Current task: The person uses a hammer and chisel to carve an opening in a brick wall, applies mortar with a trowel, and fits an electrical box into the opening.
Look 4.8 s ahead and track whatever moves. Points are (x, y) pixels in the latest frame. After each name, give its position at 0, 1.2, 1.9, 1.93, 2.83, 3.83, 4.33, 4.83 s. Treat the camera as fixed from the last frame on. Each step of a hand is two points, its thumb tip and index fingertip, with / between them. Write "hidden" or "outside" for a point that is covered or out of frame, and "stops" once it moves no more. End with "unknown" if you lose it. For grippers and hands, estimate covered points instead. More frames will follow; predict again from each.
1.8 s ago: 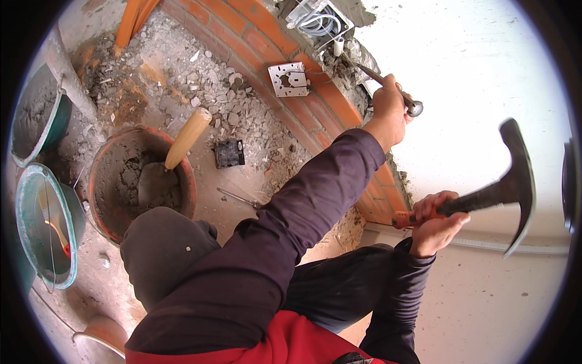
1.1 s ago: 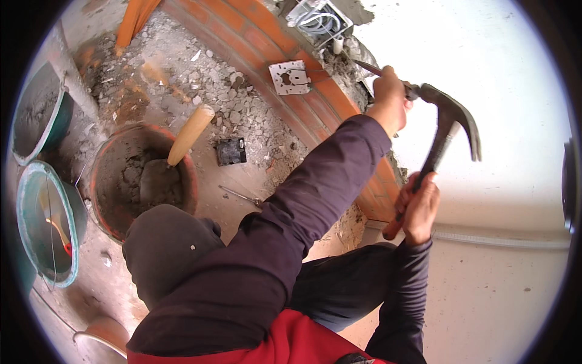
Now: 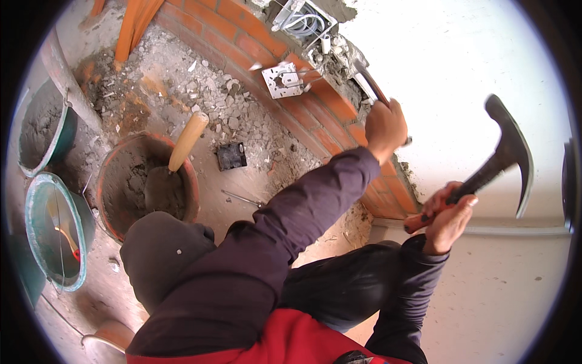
claw hammer with orange and black handle: (477, 180) (309, 205) stops
steel chisel: (381, 98) (269, 178) stops
trowel with wooden handle: (173, 169) (173, 169) (173, 169) (173, 169) (173, 169) (173, 167) (172, 166) (219, 174)
left hand: (392, 99)/(390, 117) (336, 73)/(325, 56) (334, 59)/(327, 52) (333, 58)/(325, 52) (341, 104)/(337, 89) (271, 168)/(248, 163) (213, 347)/(205, 319) (191, 339)/(190, 311)
right hand: (477, 199)/(447, 189) (305, 209)/(309, 209) (296, 208)/(296, 208) (296, 208)/(296, 208) (296, 207)/(296, 207) (269, 207)/(268, 196) (177, 166)/(177, 161) (257, 171)/(241, 160)

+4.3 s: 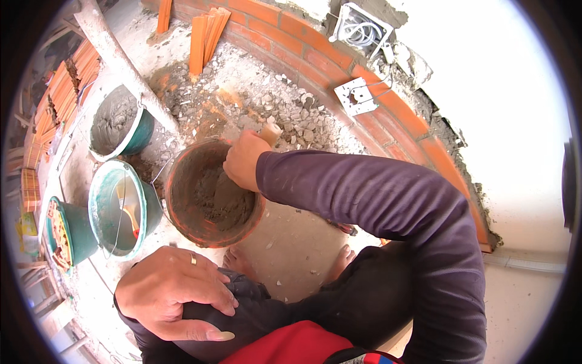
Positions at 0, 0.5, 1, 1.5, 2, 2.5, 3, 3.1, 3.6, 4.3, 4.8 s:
trowel with wooden handle: (238, 171) (283, 183) (419, 182) (433, 179) (411, 129) (443, 142) (435, 132) (432, 128) (428, 128) (425, 124) (440, 132)
left hand: (224, 337)/(228, 311) (207, 324)/(216, 300) (353, 110)/(347, 82) (370, 83)/(367, 75) (370, 62)/(366, 53) (370, 58)/(365, 50) (374, 60)/(370, 53) stops
right hand: (244, 172)/(245, 167) (322, 184)/(307, 172) (399, 214)/(403, 207) (416, 210)/(423, 193) (406, 159)/(411, 147) (431, 171)/(433, 162) (428, 163)/(433, 158) (423, 156)/(428, 154) (422, 157)/(428, 153) (416, 153)/(423, 148) (429, 159)/(433, 155)

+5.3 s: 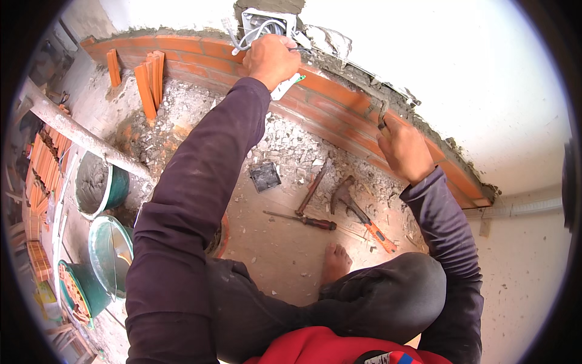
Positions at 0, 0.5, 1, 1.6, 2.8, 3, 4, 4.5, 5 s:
trowel with wooden handle: (384, 103) (386, 110) (388, 97) (375, 94) (376, 100) (370, 89) (399, 117) (375, 173) (384, 191)
left hand: (294, 53)/(291, 46) (292, 54)/(291, 49) (294, 51)/(293, 46) (294, 50)/(294, 44) (291, 50)/(291, 43) (293, 49)/(289, 43) (295, 71)/(291, 63) (320, 92)/(312, 64) (351, 107)/(345, 87)
right hand: (384, 137)/(389, 131) (381, 143)/(387, 140) (382, 131)/(387, 129) (373, 115)/(376, 122) (373, 124)/(377, 135) (367, 112)/(371, 123) (391, 150)/(391, 153) (370, 203)/(374, 199) (378, 216)/(379, 212)

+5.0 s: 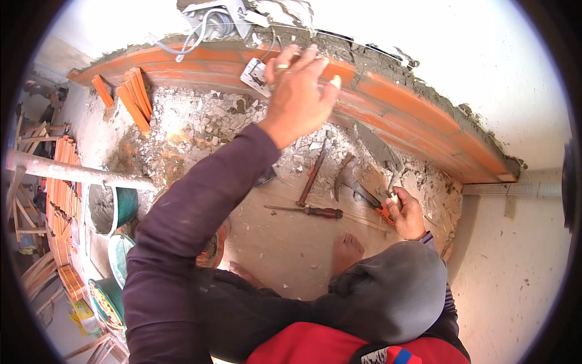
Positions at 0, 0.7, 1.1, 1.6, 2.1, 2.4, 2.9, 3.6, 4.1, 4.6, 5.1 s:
trowel with wooden handle: (396, 171) (303, 187) (257, 220) (336, 161) (357, 130) (364, 143) (396, 139) (359, 140) (254, 186) (223, 172) (264, 173)
left hand: (336, 80)/(326, 57) (189, 322)/(202, 307) (174, 335)/(185, 324) (167, 330)/(180, 318) (169, 326)/(180, 313) (169, 317)/(183, 306) (170, 308)/(186, 295) (172, 315)/(184, 299) (173, 327)/(182, 312) (164, 325)/(171, 317) (160, 310)/(162, 300)
right hand: (390, 200)/(392, 195) (330, 199)/(332, 201) (287, 213)/(303, 209) (374, 174)/(376, 184) (373, 149)/(372, 157) (382, 161)/(381, 167) (393, 163)/(402, 163) (399, 152)/(405, 157) (318, 197)/(326, 178) (290, 187)/(299, 173) (310, 183)/(327, 175)

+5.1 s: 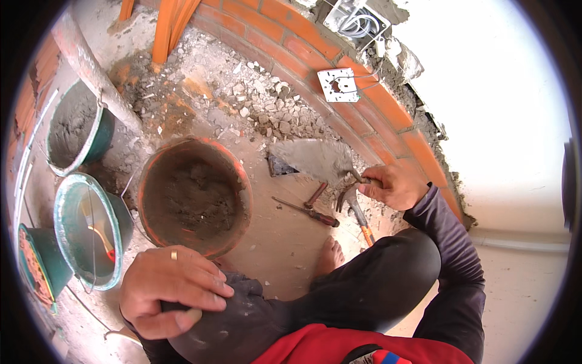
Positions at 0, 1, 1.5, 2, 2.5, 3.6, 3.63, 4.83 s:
trowel with wooden handle: (346, 169) (335, 190) (335, 193) (357, 197) stops
black square electrical box: (281, 163) (315, 157) (361, 137) (400, 110) (358, 87) (400, 76) (400, 76) (401, 82)
left hand: (199, 319)/(220, 304) (325, 159)/(308, 143) (346, 113)/(359, 127) (398, 107)/(383, 103) (364, 81)/(329, 85) (419, 92)/(373, 67) (418, 94)/(372, 67) (399, 99)/(388, 69)
right hand: (358, 190)/(365, 187) (329, 207)/(333, 201) (331, 213)/(334, 202) (407, 172)/(408, 164) (388, 94)/(382, 79) (432, 96)/(432, 96) stops

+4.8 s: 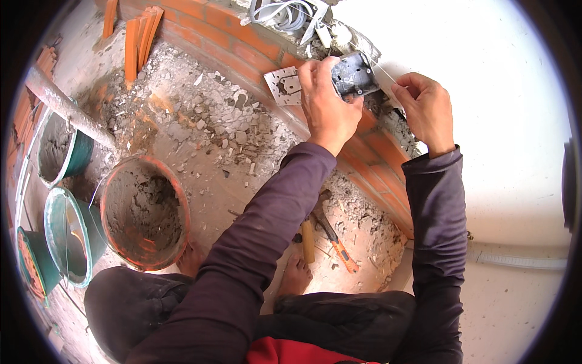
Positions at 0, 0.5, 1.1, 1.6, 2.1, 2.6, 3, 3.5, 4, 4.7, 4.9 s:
black square electrical box: (353, 75) (355, 75) (350, 59) (346, 64) (348, 64) (349, 65) (344, 63) (347, 61) (347, 62) (348, 62) (347, 57)
white socket plate with wires: (284, 86) (284, 86) (284, 86) (284, 86) (284, 86) (295, 96) (288, 92) (279, 86) stops
left hand: (358, 96)/(336, 60) (350, 93)/(349, 56) (359, 81)/(334, 43) (356, 84)/(331, 44) (337, 88)/(318, 55) (303, 68)/(300, 63) (310, 76)/(304, 55) (355, 88)/(327, 48) (359, 86)/(327, 48) (359, 83)/(327, 49) (361, 80)/(327, 46)
right hand: (397, 87)/(399, 87) (397, 87)/(399, 87) (397, 88)/(398, 87) (393, 90)/(393, 89) (364, 69)/(368, 59) (370, 69)/(375, 63) (363, 66)/(372, 64) (365, 67)/(373, 65) (369, 75)/(376, 65) (377, 81)/(385, 63) (391, 78)/(399, 63)

